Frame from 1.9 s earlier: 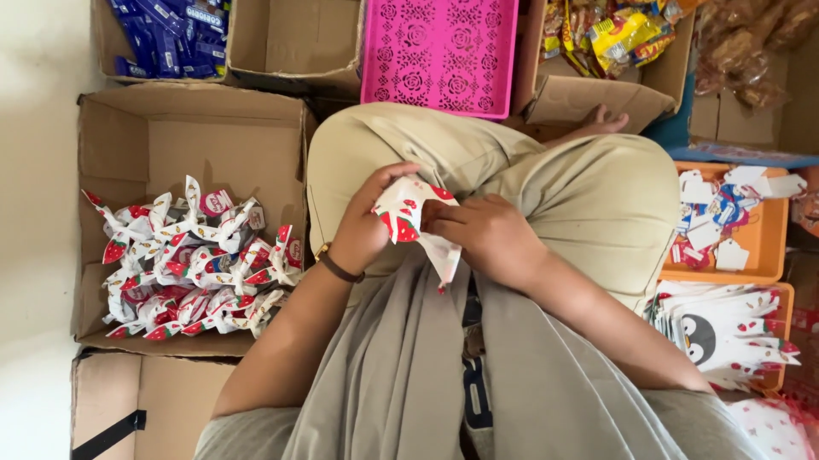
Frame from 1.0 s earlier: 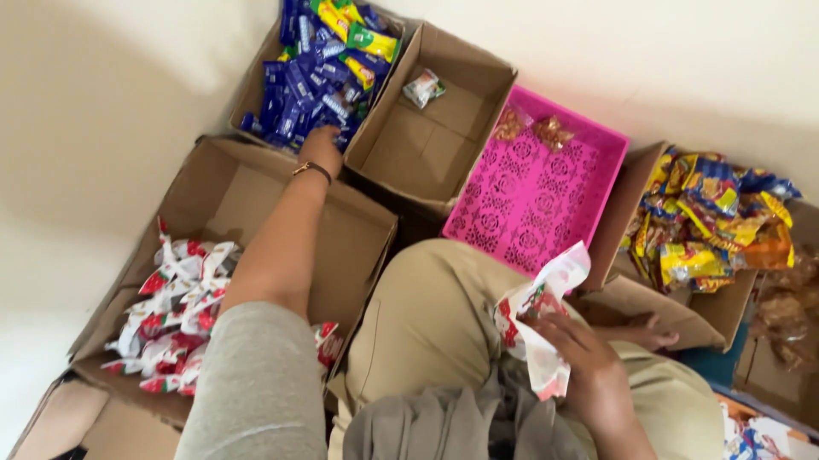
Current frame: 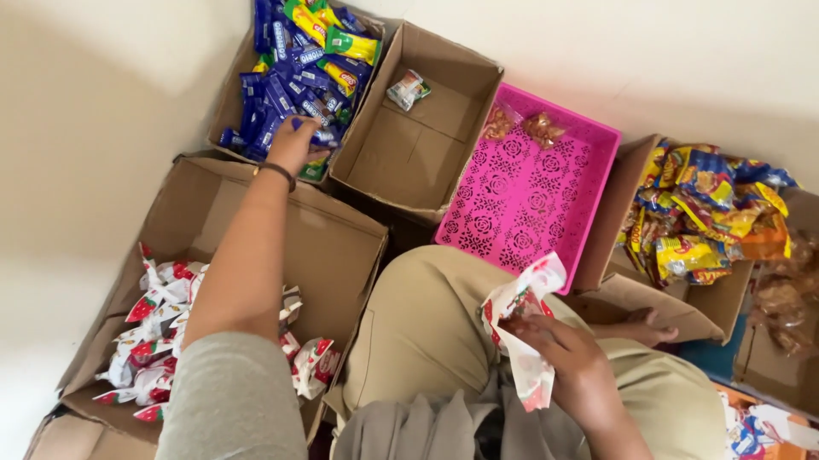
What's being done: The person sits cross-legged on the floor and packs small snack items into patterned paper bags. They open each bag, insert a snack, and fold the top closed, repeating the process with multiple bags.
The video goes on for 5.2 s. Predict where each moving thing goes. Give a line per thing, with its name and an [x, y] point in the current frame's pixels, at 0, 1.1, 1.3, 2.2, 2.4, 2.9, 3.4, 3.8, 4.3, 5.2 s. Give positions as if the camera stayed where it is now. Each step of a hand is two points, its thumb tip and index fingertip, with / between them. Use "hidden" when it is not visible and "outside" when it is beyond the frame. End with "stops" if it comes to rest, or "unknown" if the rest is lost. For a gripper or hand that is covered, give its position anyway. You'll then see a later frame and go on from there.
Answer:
white strawberry-print bunny-ear bag: [522, 327] outside outside outside outside outside outside outside outside outside
blue snack packet: [302, 128] outside outside outside outside outside outside outside outside outside
left hand: [319, 118]/[317, 124] outside outside [475, 438]/[493, 422] [485, 447]/[505, 448] [451, 404]/[467, 393] [456, 418]/[475, 403] outside/[496, 446] [490, 459]/[507, 426] [512, 438]/[521, 400]
right hand: [538, 350]/[516, 331] outside outside outside outside outside outside outside outside outside

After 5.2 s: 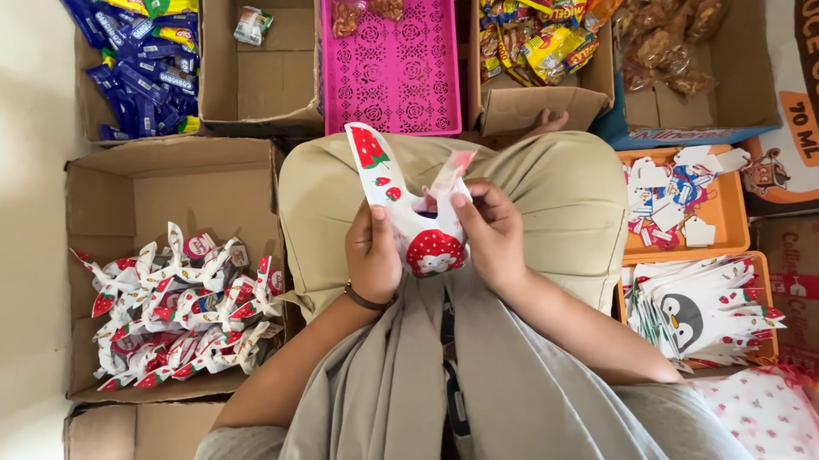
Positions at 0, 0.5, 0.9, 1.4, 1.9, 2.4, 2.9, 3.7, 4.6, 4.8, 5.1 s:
white strawberry-print bunny-ear bag: [429, 238] [451, 224] [483, 212] [521, 204] [526, 208] [534, 207] [539, 208] [489, 228] [501, 253] [504, 256] [511, 264]
blue snack packet: [427, 213] [456, 203] hidden hidden hidden [542, 184] [550, 192] hidden hidden hidden hidden
paper gift tag with red loop: hidden hidden hidden hidden hidden hidden [720, 151] [668, 149] [583, 199] [571, 199] [554, 202]
left hand: [379, 202]/[387, 180] [414, 203]/[427, 213] [493, 178]/[480, 192] [502, 173]/[497, 181] [508, 168]/[510, 169] [516, 170]/[516, 170] [520, 176]/[523, 178] [475, 202]/[480, 201] [486, 247]/[498, 237] [483, 251]/[493, 242] [492, 260]/[503, 250]
right hand: [455, 197]/[456, 194] [488, 176]/[486, 172] [537, 168]/[527, 166] [572, 167]/[576, 168] [664, 202]/[659, 198] [648, 180]/[658, 170] [728, 160]/[739, 156] [673, 147]/[683, 131] [584, 203]/[584, 132] [573, 198]/[568, 141] [558, 207]/[547, 157]

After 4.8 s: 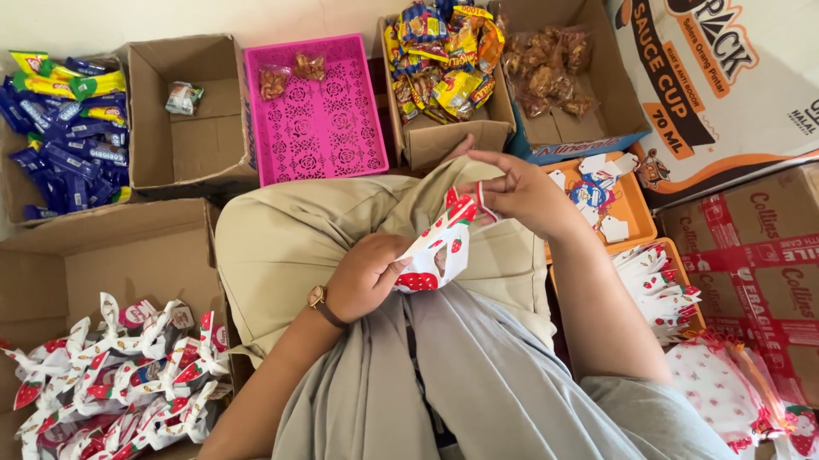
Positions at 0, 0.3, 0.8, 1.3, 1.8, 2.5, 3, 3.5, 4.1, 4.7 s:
white strawberry-print bunny-ear bag: [431, 258] [437, 263] [410, 252] [415, 262] [415, 260] [420, 258] [424, 254] [417, 253] [421, 257] [418, 272]
paper gift tag with red loop: [482, 201] [467, 205] [499, 197] [479, 225] [458, 248] [436, 234] [438, 221] [424, 214] [446, 239] [448, 259]
left hand: [412, 256]/[420, 247] [419, 261]/[429, 251] [385, 229]/[402, 228] [401, 233]/[416, 247] [393, 227]/[414, 233] [374, 221]/[400, 223] [390, 225]/[398, 229] [366, 213]/[386, 204] [398, 222]/[405, 195] [397, 225]/[404, 185]
right hand: [483, 200]/[470, 153] [470, 208]/[454, 168] [493, 202]/[492, 180] [505, 228]/[498, 209] [459, 235]/[480, 232] [453, 233]/[487, 183] [447, 227]/[448, 181] [432, 224]/[433, 187] [438, 204]/[430, 188] [436, 239]/[420, 233]

